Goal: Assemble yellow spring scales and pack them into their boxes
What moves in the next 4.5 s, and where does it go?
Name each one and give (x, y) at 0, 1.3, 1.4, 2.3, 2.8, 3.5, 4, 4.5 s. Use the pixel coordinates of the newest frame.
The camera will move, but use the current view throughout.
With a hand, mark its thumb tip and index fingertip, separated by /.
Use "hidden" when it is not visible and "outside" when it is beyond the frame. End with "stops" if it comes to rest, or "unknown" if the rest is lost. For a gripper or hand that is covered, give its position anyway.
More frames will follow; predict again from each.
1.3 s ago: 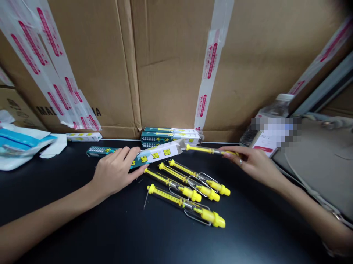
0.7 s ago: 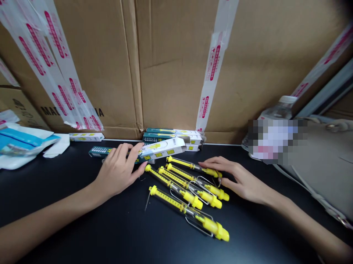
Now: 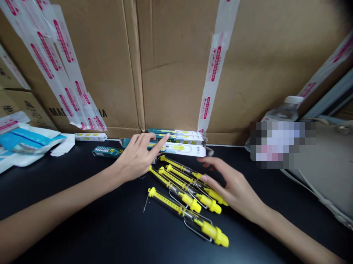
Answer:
teal and white scale box: (117, 153) (117, 153) (117, 153) (117, 153) (117, 153) (117, 153) (126, 154) (125, 153)
left hand: (158, 152)/(166, 136) (141, 161)/(143, 148) (142, 165)/(144, 152) (142, 165)/(145, 154) (142, 165)/(144, 154) (144, 162)/(140, 135) (143, 161)/(136, 146) (142, 162)/(140, 146)
right hand: (202, 176)/(198, 162) (196, 152)/(193, 147) (196, 153)/(194, 149) (191, 151)/(196, 132) (184, 152)/(192, 134) (187, 152)/(193, 134) (192, 151)/(203, 133) (211, 152)/(212, 144)

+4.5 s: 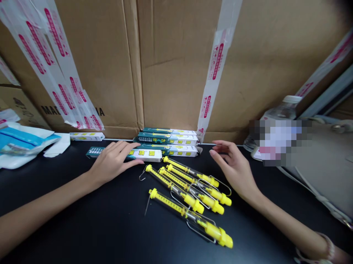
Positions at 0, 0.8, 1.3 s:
teal and white scale box: (125, 153) (147, 185) (147, 185)
left hand: (143, 163)/(139, 146) (161, 192)/(158, 179) (161, 193)/(161, 177)
right hand: (213, 151)/(213, 143) (183, 204)/(186, 187) (187, 200)/(184, 183)

